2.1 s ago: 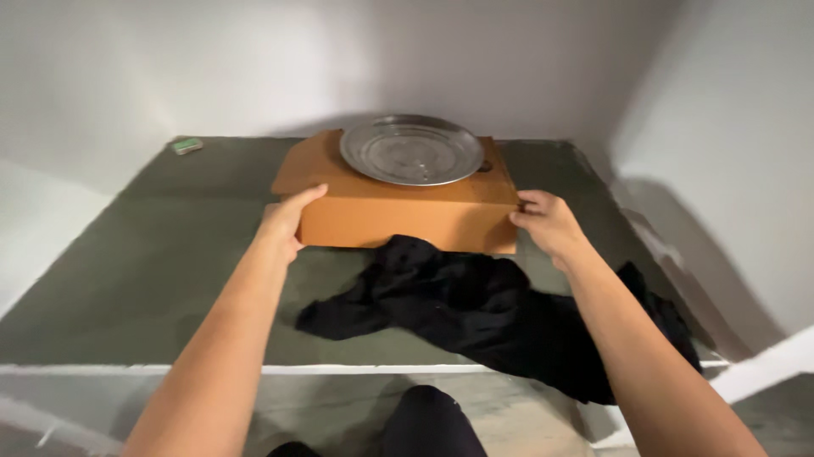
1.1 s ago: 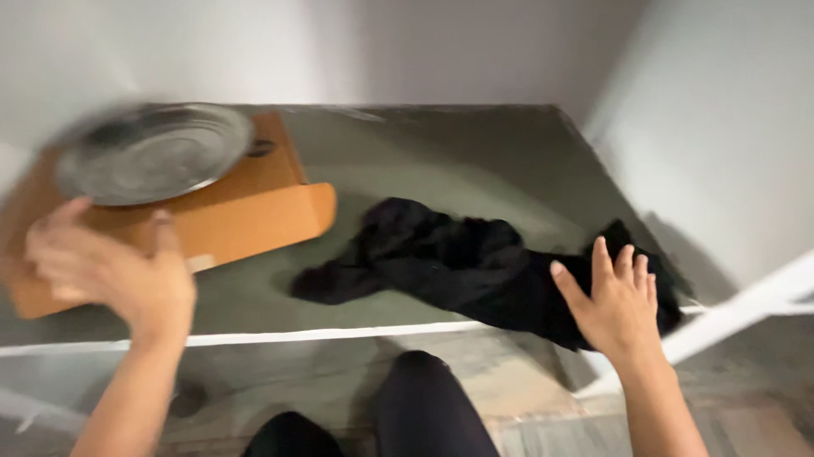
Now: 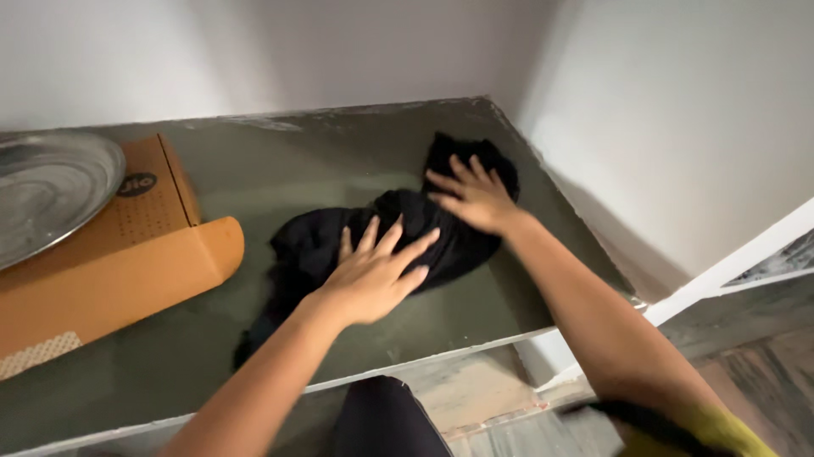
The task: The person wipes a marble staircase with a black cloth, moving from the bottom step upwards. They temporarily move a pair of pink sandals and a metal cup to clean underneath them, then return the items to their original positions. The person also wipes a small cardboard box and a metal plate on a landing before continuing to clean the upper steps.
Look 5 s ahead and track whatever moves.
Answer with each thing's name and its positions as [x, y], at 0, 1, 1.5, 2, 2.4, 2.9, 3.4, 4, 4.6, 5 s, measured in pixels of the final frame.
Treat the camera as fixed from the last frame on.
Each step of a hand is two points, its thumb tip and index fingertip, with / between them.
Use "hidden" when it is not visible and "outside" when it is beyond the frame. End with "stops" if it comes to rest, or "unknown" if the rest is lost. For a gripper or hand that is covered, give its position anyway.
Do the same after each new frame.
orange cardboard box: [89, 260] [89, 260] [89, 260] [89, 260] [89, 260] [89, 260] [89, 260] [82, 272] [89, 264] [162, 182]
round metal plate: [38, 197] [38, 197] [38, 197] [38, 197] [38, 197] [38, 197] [38, 197] [45, 198] [49, 199] [116, 110]
black cloth: [394, 235] [444, 228] [427, 172] [430, 164] [353, 184] [288, 209] [293, 273] [258, 320] stops
left hand: [424, 276]/[435, 235] [504, 255]/[503, 215] [491, 180]/[481, 149] [481, 171]/[475, 140] [418, 190]/[396, 157] [361, 214]/[332, 179] [339, 315]/[361, 276] outside outside outside
right hand: [436, 204]/[432, 175] [486, 188]/[488, 169] [456, 124]/[477, 100] [458, 117]/[475, 91] [366, 134]/[367, 106] [278, 169]/[255, 158] [353, 225]/[330, 229] [211, 228]/[232, 190] [173, 226]/[196, 216] [255, 153]/[266, 141]

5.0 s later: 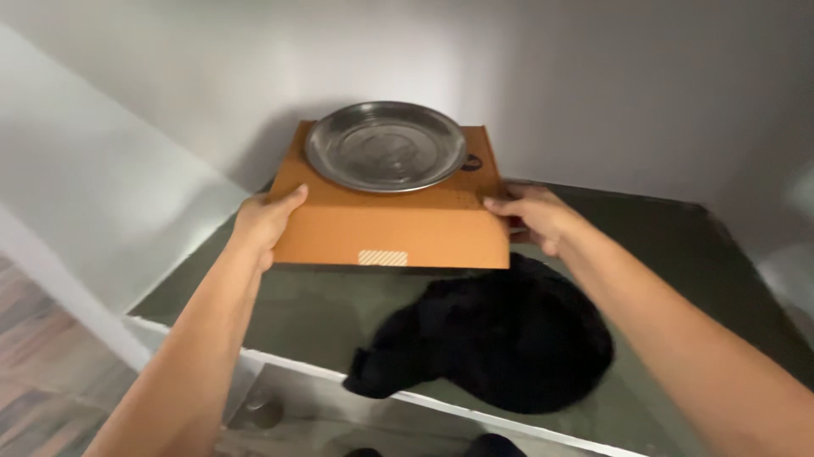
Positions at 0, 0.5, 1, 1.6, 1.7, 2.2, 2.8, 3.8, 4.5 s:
orange cardboard box: [390, 203] [533, 216] [637, 233] [643, 217] stops
round metal plate: [385, 147] [533, 166] [648, 187] [661, 177] stops
black cloth: [496, 336] [496, 336] [496, 336] [512, 332] [496, 332] [453, 288] [479, 249] [443, 259] [442, 367]
small green and red matchbox: [317, 154] [317, 154] [317, 154] [317, 154] [317, 154] [317, 154] [319, 150] [211, 256] [203, 262]
left hand: [303, 189]/[298, 197] [464, 195]/[449, 201] [580, 206]/[548, 211] [468, 263]/[453, 234] [435, 266]/[420, 238] [363, 248]/[351, 227] [340, 170]/[335, 156] [210, 258]/[221, 250] [204, 265]/[210, 250]
right hand: [486, 203]/[490, 195] [639, 217]/[642, 210] [772, 249]/[795, 234] [518, 363]/[535, 277] [494, 362]/[515, 275] [463, 238]/[488, 206] [480, 201]/[499, 175] [415, 207]/[436, 179] [497, 364]/[487, 301]

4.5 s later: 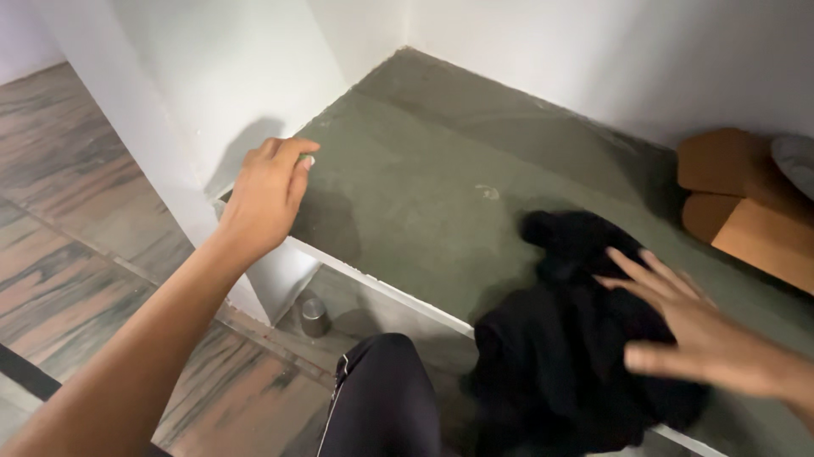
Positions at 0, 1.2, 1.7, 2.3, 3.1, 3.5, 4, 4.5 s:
black cloth: [579, 349] [344, 208] [331, 182] [538, 212] [488, 139] [424, 108] [424, 109] [389, 170]
small green and red matchbox: [307, 160] [181, 258] [275, 168] [302, 168] hidden hidden hidden hidden
left hand: [306, 164]/[313, 148] [162, 222]/[190, 218] [249, 160]/[268, 125] [293, 159]/[307, 141] [342, 196]/[336, 171] [342, 192]/[335, 170] [330, 172]/[322, 153] [314, 156]/[301, 142]
right hand: [610, 352]/[598, 280] [308, 206]/[340, 149] [310, 152]/[328, 113] [567, 195]/[583, 156] [453, 104]/[470, 78] [391, 74]/[401, 43] [392, 91]/[392, 63] [366, 179]/[346, 144]

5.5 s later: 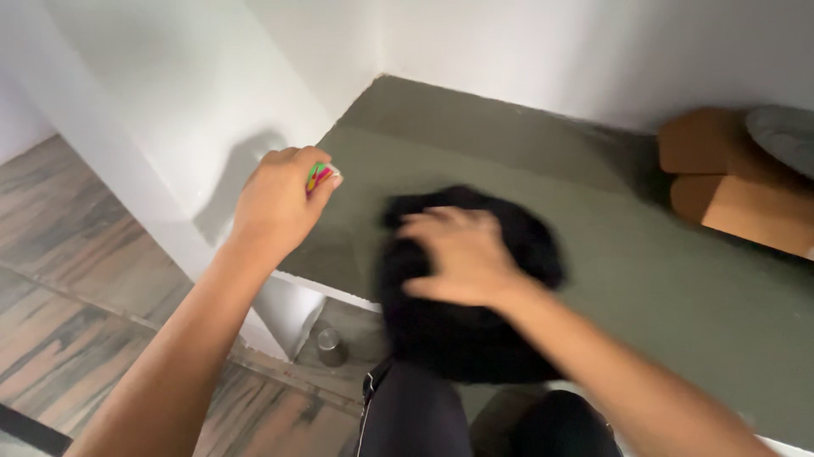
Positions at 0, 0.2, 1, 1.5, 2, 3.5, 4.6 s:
black cloth: [468, 282] [354, 295] [813, 427] [573, 346] [443, 308] [225, 325] [242, 317]
small green and red matchbox: [320, 176] [348, 170] [334, 200] [337, 207] [337, 207] hidden hidden
left hand: [333, 180]/[322, 165] [355, 176]/[347, 160] [342, 209]/[334, 190] [364, 250]/[340, 209] [351, 245]/[346, 208] [174, 309]/[163, 290] [177, 319]/[171, 298]
right hand: [416, 293]/[409, 234] [320, 316]/[301, 249] outside/[765, 392] [522, 374]/[506, 319] [387, 344]/[365, 291] [202, 334]/[243, 287] [216, 298]/[255, 264]

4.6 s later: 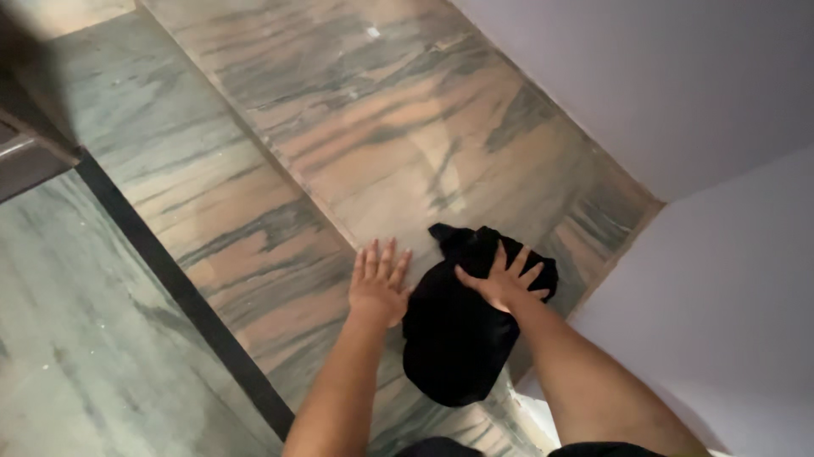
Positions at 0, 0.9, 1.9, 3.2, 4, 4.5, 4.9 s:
black cloth: [471, 311] [483, 317] [547, 237] [593, 207] [476, 186] [547, 249] [481, 300]
left hand: [412, 285]/[407, 248] [405, 211]/[392, 178] [402, 209]/[391, 175] [406, 202]/[393, 170] [393, 200]/[392, 172] stops
right hand: [454, 273]/[503, 243] [476, 301]/[516, 280] [555, 220]/[586, 208] [608, 163]/[654, 176] [485, 179]/[493, 155] [542, 254]/[567, 244] [455, 303]/[492, 286]

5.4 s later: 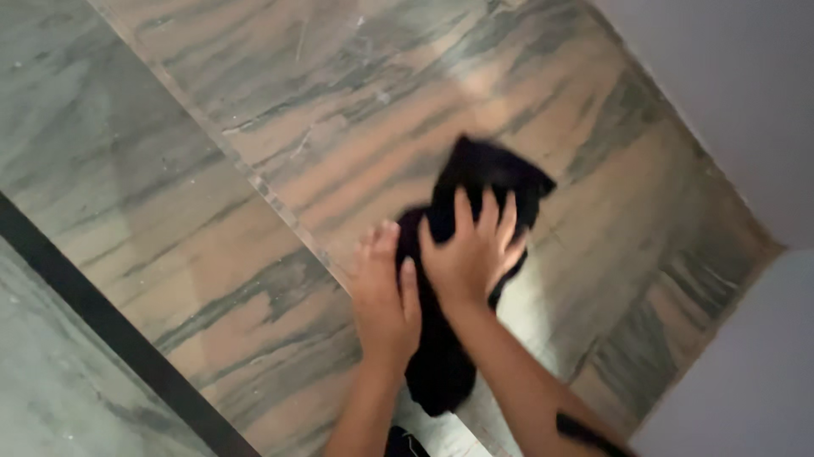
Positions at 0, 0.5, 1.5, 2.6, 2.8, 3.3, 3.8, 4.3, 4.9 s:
black cloth: [468, 254] [407, 104] [506, 369] [364, 173] [487, 207] [549, 123] outside [534, 127] outside
left hand: [406, 259]/[389, 223] [364, 210]/[321, 170] [350, 207]/[327, 173] [192, 70]/[131, 54] [191, 50]/[128, 42] [191, 54]/[123, 38] [190, 48]/[119, 30] [191, 50]/[122, 34] [192, 53]/[125, 39]
right hand: [426, 220]/[460, 189] [389, 42]/[412, 7] [484, 355]/[532, 329] [364, 186]/[370, 138] [506, 195]/[532, 171] [555, 75]/[600, 72] outside [537, 124]/[566, 93] outside

